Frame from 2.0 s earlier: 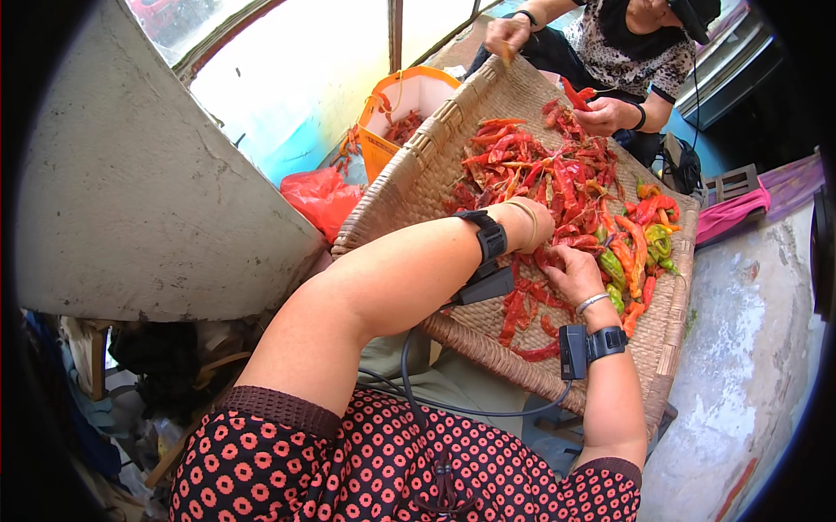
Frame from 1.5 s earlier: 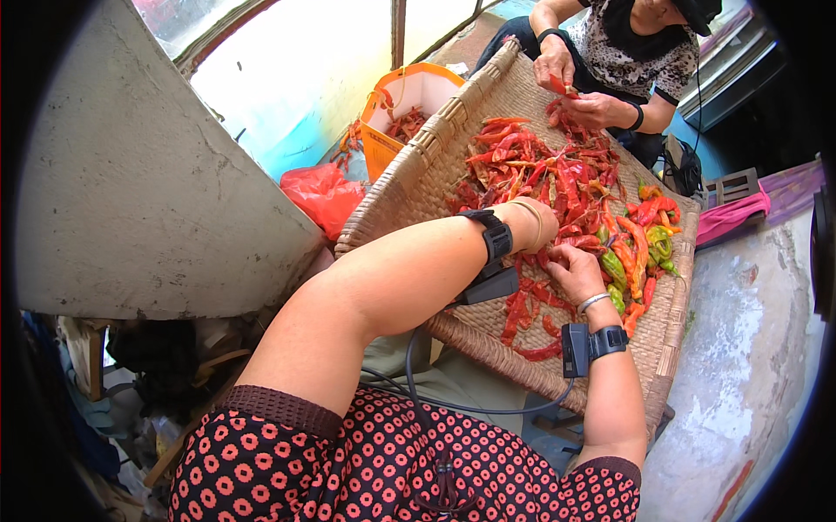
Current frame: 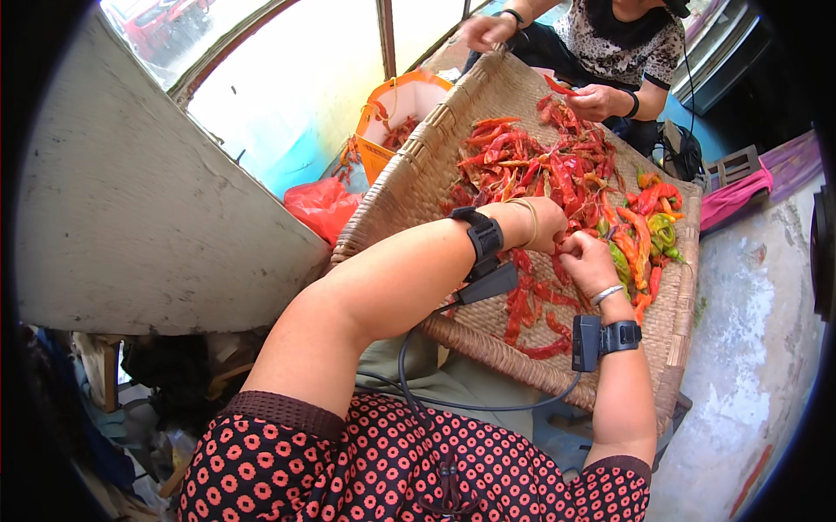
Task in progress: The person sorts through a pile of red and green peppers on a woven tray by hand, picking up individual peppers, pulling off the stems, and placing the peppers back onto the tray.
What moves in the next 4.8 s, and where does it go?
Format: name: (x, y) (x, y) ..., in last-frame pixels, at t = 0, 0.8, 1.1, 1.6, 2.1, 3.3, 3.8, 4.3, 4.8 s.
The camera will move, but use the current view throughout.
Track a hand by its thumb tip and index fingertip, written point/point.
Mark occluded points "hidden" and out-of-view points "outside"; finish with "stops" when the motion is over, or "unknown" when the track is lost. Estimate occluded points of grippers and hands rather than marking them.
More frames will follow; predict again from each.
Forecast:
thin red chili pepper: (564, 239) (437, 85) hidden hidden hidden hidden hidden hidden hidden
orange-red chili pepper: hidden hidden hidden hidden hidden (588, 239) (595, 195) hidden hidden
left hand: (548, 247)/(552, 240) (473, 87)/(469, 86) (543, 203)/(532, 198) (518, 269)/(506, 261) (524, 220)/(521, 214) (568, 258)/(565, 247) (583, 219)/(573, 222) (551, 167)/(547, 174) (527, 259)/(519, 251)
right hand: (564, 253)/(566, 247) (566, 234)/(563, 230) (569, 259)/(573, 252) (548, 318)/(551, 320) (580, 264)/(586, 255) (606, 219)/(604, 216) (607, 214)/(603, 205) (552, 265)/(558, 254) (561, 272)/(567, 260)

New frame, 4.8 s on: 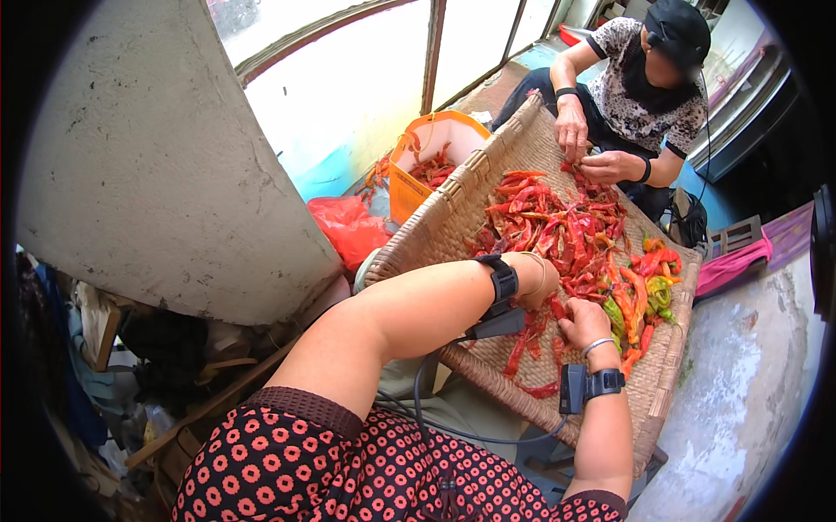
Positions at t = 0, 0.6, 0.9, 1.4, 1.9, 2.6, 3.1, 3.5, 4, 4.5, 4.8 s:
bright red chili pepper: (556, 307) (598, 278) (573, 165) hidden hidden hidden hidden hidden hidden hidden hidden
long red chili pepper: hidden hidden hidden hidden (579, 283) (582, 194) hidden hidden hidden hidden hidden
left hand: (533, 304)/(526, 296) (582, 296)/(571, 295) (585, 189)/(585, 198) (557, 257)/(560, 243) (570, 288)/(573, 273) (580, 181)/(574, 188) (555, 250)/(557, 241) (540, 288)/(551, 271) (553, 304)/(562, 293) (558, 299)/(563, 286) (565, 299)/(565, 285)
right hand: (562, 320)/(568, 310) (593, 280)/(590, 277) (570, 294)/(568, 288) (570, 313)/(578, 287) (585, 289)/(586, 277) (597, 277)/(595, 269) (574, 304)/(583, 281) (572, 314)/(583, 287) (574, 308)/(576, 296) (582, 298)/(581, 288) (581, 287)/(582, 277)

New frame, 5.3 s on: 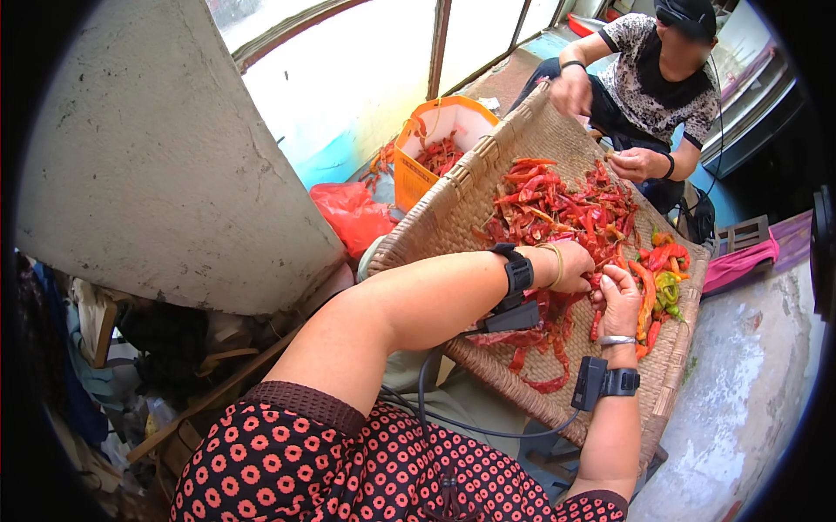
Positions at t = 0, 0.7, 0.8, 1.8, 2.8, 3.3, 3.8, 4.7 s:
red chili pepper: (593, 279) (589, 283) (589, 283) (598, 283) (504, 114) hidden hidden hidden
slender red chili pepper: (596, 324) (596, 324) (596, 324) (596, 324) (596, 324) (601, 283) (503, 102) hidden
left hand: (584, 287)/(581, 274) (573, 300)/(569, 284) (572, 300)/(568, 285) (583, 293)/(580, 281) (520, 117)/(528, 130) (590, 302)/(582, 296) (540, 123)/(538, 123) (548, 284)/(548, 275)
right hand: (603, 273)/(604, 265) (601, 274)/(600, 267) (600, 275)/(599, 268) (615, 268)/(616, 260) (607, 273)/(606, 266) (611, 270)/(611, 263) (580, 284)/(579, 274) (585, 282)/(582, 281)

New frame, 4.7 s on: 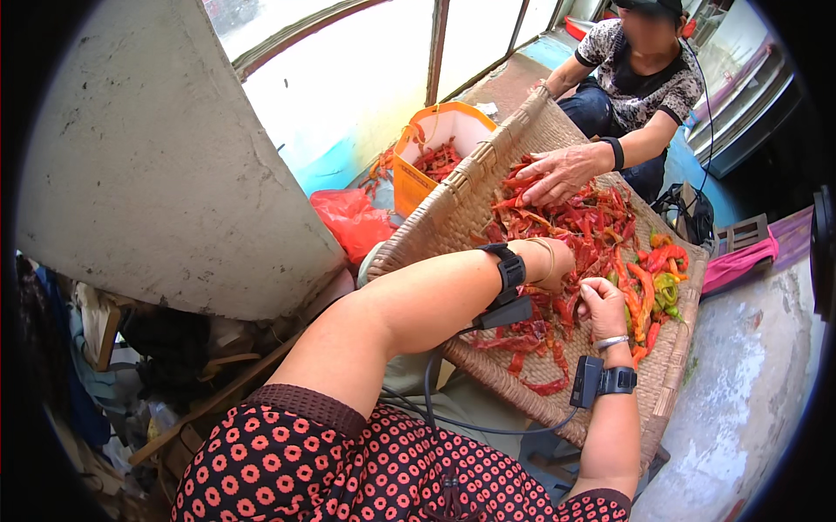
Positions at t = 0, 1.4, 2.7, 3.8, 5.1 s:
dark red dried chili pepper: (575, 300) (580, 287) (588, 276) (575, 286) hidden
left hand: (547, 287)/(546, 278) (570, 300)/(569, 291) (577, 281)/(572, 277) (557, 300)/(551, 286) (584, 219)/(578, 208)

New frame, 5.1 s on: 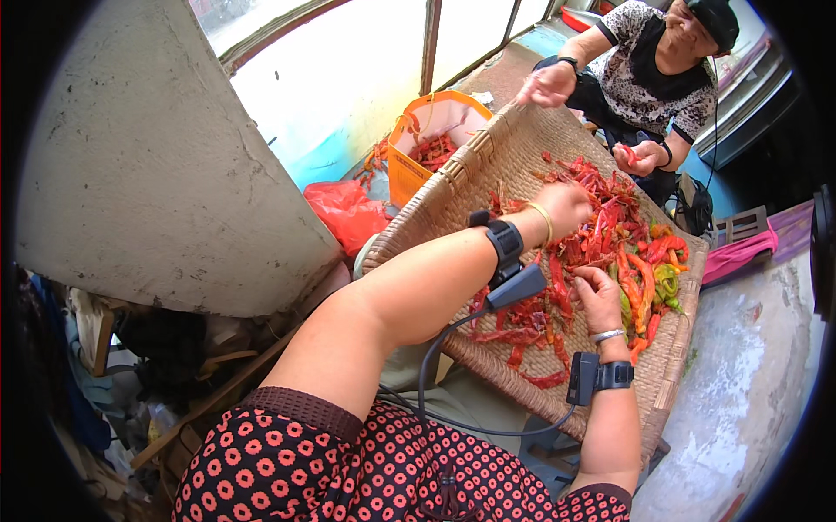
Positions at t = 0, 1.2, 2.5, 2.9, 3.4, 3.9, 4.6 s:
glossy red chili pepper: hidden hidden hidden hidden (591, 246) (590, 285) (580, 297)
left hand: (586, 211)/(579, 200) (568, 278)/(567, 270) (552, 282)/(556, 274) (544, 280)/(548, 275) (562, 262)/(566, 258) (575, 258)/(574, 255) (560, 283)/(561, 277)
right hand: (577, 278)/(574, 271) (586, 278)/(587, 275) (570, 288)/(574, 268) (569, 294)/(572, 286) (585, 275)/(585, 274) (570, 288)/(569, 290) (567, 295)/(569, 286)

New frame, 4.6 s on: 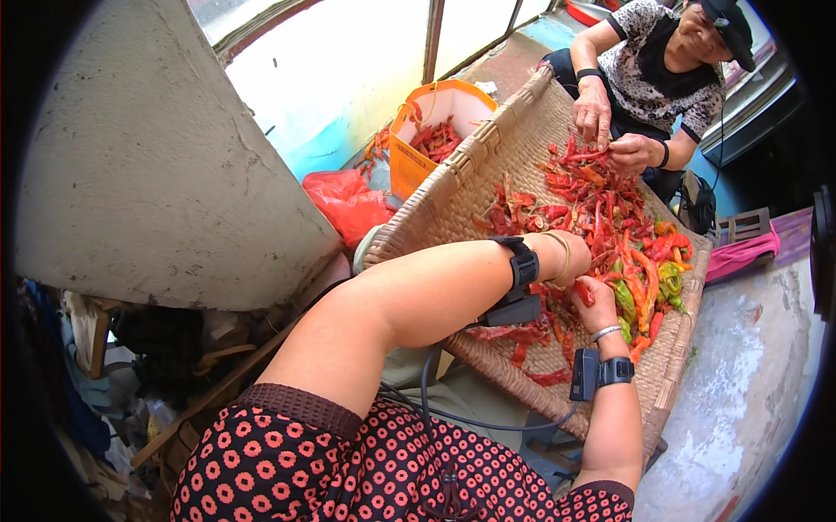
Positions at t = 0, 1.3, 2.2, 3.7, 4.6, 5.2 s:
glossy red chili pepper: (584, 292) (520, 83) hidden hidden hidden hidden
left hand: (563, 278)/(564, 271) (531, 96)/(536, 99) (571, 282)/(568, 271) (529, 302)/(534, 289) (522, 275)/(521, 259) (553, 280)/(541, 273)
right hand: (570, 290)/(572, 280) (573, 287)/(577, 290) (587, 271)/(585, 276) (588, 286)/(592, 281) (541, 321)/(532, 306) (560, 304)/(553, 291)

